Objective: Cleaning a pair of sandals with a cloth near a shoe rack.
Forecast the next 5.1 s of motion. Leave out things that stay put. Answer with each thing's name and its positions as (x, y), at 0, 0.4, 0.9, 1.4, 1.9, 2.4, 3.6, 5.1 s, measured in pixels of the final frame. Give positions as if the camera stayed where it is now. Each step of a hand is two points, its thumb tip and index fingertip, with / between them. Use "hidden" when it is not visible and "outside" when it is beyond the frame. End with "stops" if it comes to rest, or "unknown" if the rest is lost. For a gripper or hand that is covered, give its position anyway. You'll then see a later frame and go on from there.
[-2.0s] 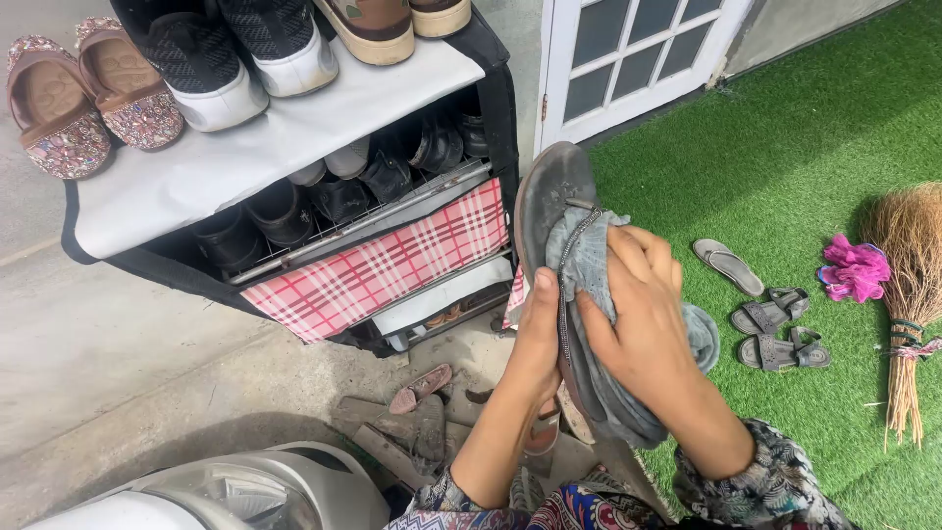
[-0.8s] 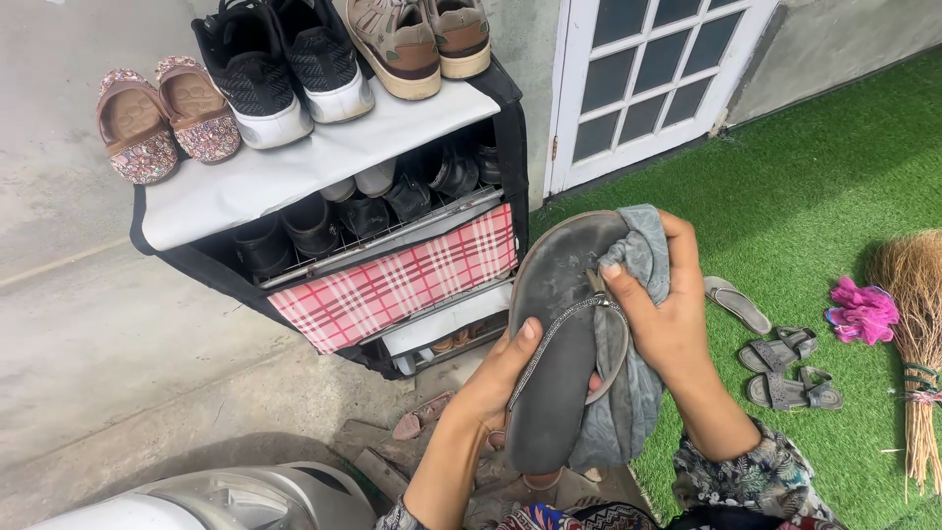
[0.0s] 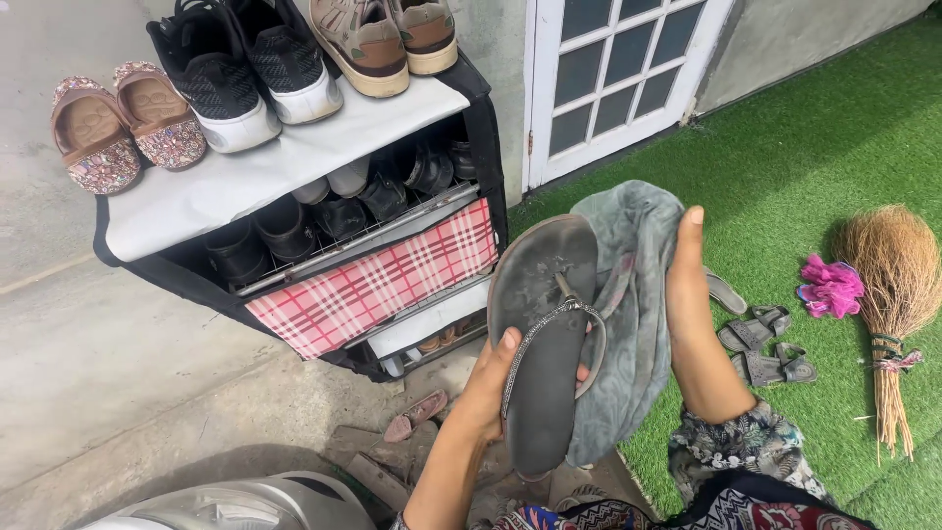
dark grey thong sandal: (545, 342) (519, 332) (519, 336) (540, 346) (536, 334) (536, 344) (492, 317) (479, 295)
grey cloth with pink flower print: (627, 302) (584, 305) (614, 307) (609, 350) (585, 326) (592, 340) (623, 329) (571, 363)
left hand: (511, 328)/(569, 325) (474, 308)/(543, 318) (483, 311)/(543, 321) (529, 329)/(549, 318) (532, 313)/(548, 301) (529, 320)/(547, 315) (435, 300)/(512, 289) (401, 314)/(442, 253)
right hand: (684, 212)/(639, 204) (602, 287)/(595, 262) (673, 231)/(645, 228) (578, 223)/(562, 222) (569, 236)/(598, 210) (577, 215)/(573, 219) (676, 272)/(672, 251) (639, 327)/(635, 297)

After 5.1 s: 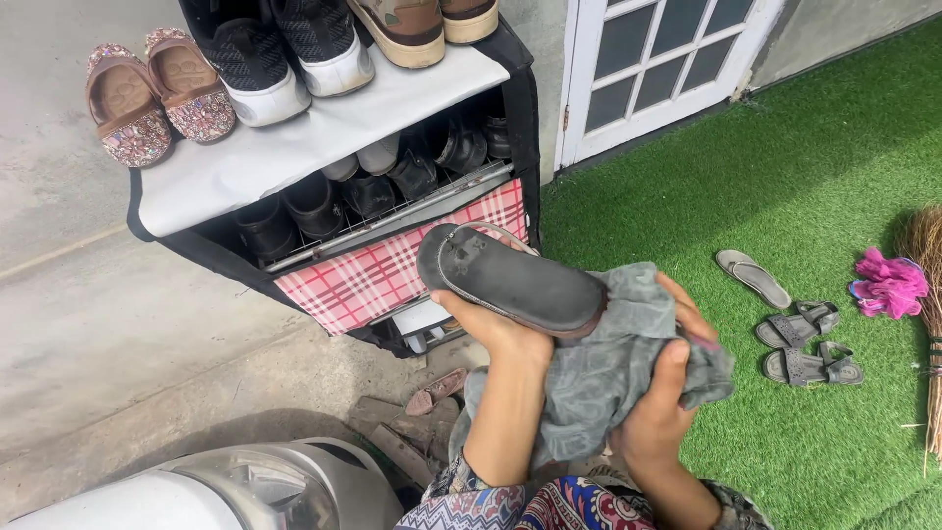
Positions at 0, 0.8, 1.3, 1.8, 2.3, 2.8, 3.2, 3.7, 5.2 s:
dark grey thong sandal: (512, 283) (533, 277) (644, 301) (705, 299) (653, 270) (658, 270) (578, 315) (577, 385) (617, 309)
dark grey thong sandal: (754, 278) (754, 278) (754, 278) (754, 278) (754, 278) (754, 278) (754, 278) (754, 278) (711, 171)
grey cloth with pink flower print: (611, 361) (612, 373) (700, 405) (780, 393) (737, 386) (739, 362) (698, 396) (681, 374) (697, 293)
left hand: (432, 298)/(476, 237) (459, 265)/(529, 228) (601, 305)/(612, 303) (657, 290)/(662, 288) (669, 270)/(644, 263) (677, 275)/(645, 267) (582, 319)/(566, 315) (581, 395)/(570, 379) (625, 330)/(613, 291)
right hand: (690, 328)/(686, 294) (604, 322)/(619, 262) (691, 342)/(696, 313) (764, 338)/(755, 309) (725, 355)/(740, 338) (730, 339)/(739, 320) (733, 330)/(715, 336) (740, 318)/(733, 326) (728, 264)/(719, 262)

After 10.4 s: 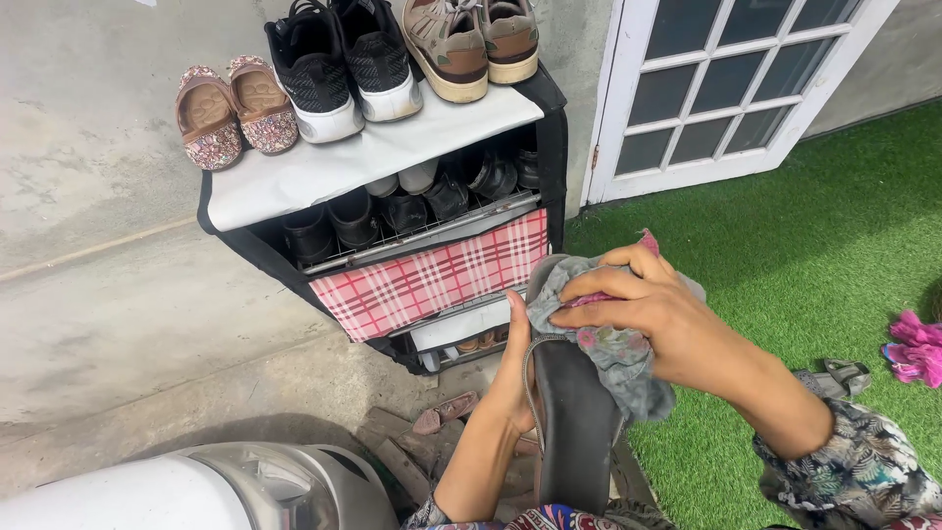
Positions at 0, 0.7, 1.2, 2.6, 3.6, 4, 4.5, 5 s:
dark grey thong sandal: (571, 386) (599, 377) (515, 316) (544, 344) (487, 284) (463, 273) (491, 272) (530, 238)
grey cloth with pink flower print: (611, 336) (625, 296) (613, 406) (581, 340) (552, 395) (576, 393) (597, 365) (588, 385)
left hand: (507, 296)/(588, 297) (541, 294)/(608, 292) (439, 270)/(524, 253) (520, 286)/(565, 265) (413, 274)/(490, 239) (367, 269)/(426, 214) (388, 283)/(462, 208) (502, 244)/(518, 230)
right hand: (633, 344)/(558, 323) (603, 278)/(586, 228) (609, 378)/(594, 327) (569, 307)/(554, 253) (549, 386)/(536, 322) (564, 403)/(544, 343) (628, 318)/(639, 292) (578, 342)/(602, 299)

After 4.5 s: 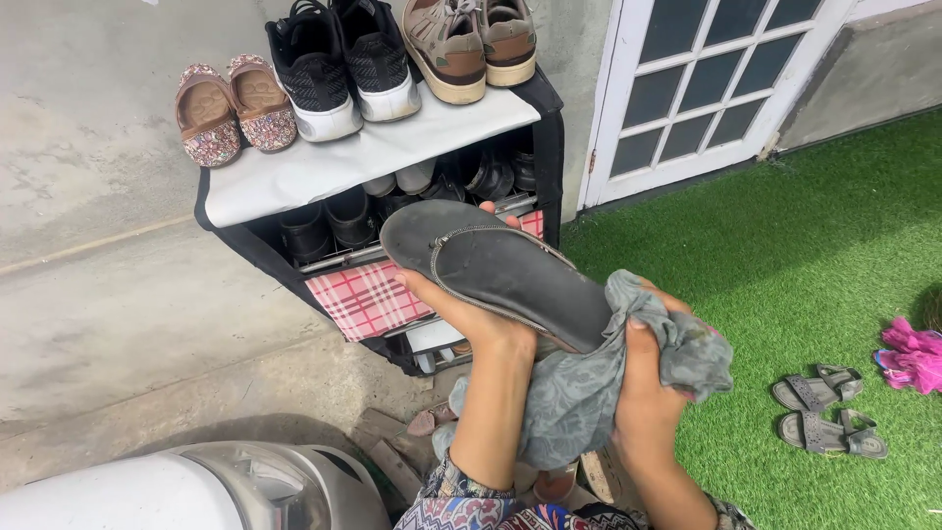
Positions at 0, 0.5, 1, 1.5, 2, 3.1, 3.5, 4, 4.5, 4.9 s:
dark grey thong sandal: (497, 274) (537, 240) (598, 285) (592, 336) (577, 277) (625, 280) (587, 329) (581, 339) (580, 332) (569, 342)
grey cloth with pink flower print: (603, 368) (593, 388) (641, 323) (664, 350) (639, 330) (644, 350) (668, 315) (637, 305) (644, 325) (665, 309)
left hand: (393, 283)/(468, 209) (509, 246)/(524, 232) (591, 306)/(583, 272) (582, 323)/(626, 320) (572, 289)/(577, 279) (631, 348)/(607, 278) (580, 326)/(558, 283) (578, 335)/(550, 324) (577, 329)/(559, 317) (549, 315)/(571, 301)
right hand: (636, 321)/(647, 295) (584, 345)/(609, 302) (638, 270)/(672, 232) (669, 259)/(614, 236) (631, 250)/(642, 225) (698, 235)/(673, 222) (647, 269)/(662, 236) (596, 280)/(596, 222) (658, 239)/(680, 194) (729, 219)/(693, 215)

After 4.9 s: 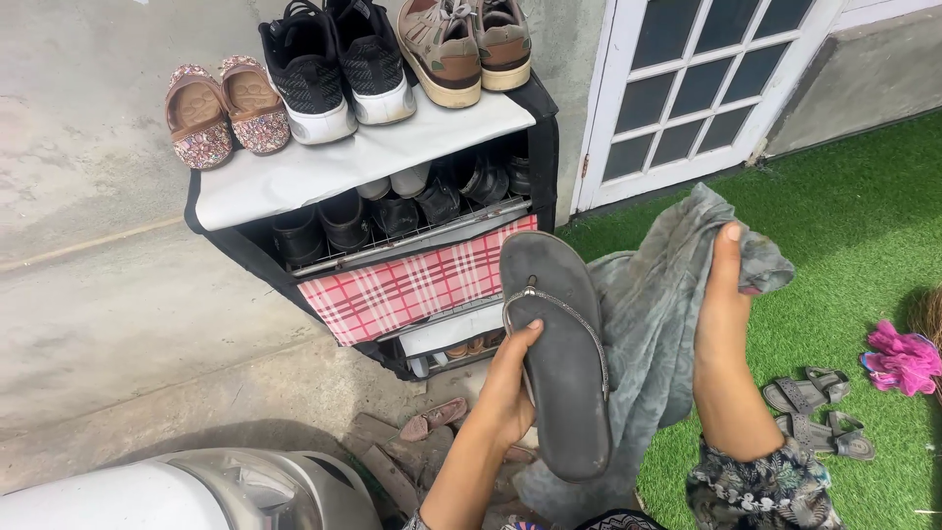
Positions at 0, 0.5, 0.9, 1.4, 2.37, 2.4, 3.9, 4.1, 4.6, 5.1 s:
dark grey thong sandal: (559, 350) (529, 306) (541, 311) (514, 297) (536, 286) (536, 287) (529, 311) (517, 301) (528, 310) (557, 270)
grey cloth with pink flower print: (655, 317) (601, 378) (599, 383) (599, 381) (565, 396) (567, 395) (638, 409) (628, 436) (619, 447) (602, 370)
left hand: (540, 323)/(562, 308) (480, 298)/(557, 285) (515, 319)/(563, 306) (494, 300)/(502, 261) (475, 289)/(565, 278) (482, 292)/(570, 282) (451, 264)/(567, 247) (440, 260)/(553, 241) (461, 273)/(573, 268) (519, 299)/(574, 284)
right hand: (718, 227)/(683, 223) (574, 364)/(578, 337) (563, 348)/(564, 304) (635, 306)/(639, 277) (563, 386)/(576, 328) (544, 403)/(550, 335) (643, 330)/(657, 303) (603, 381)/(601, 364) (594, 399)/(593, 376) (542, 385)/(610, 284)

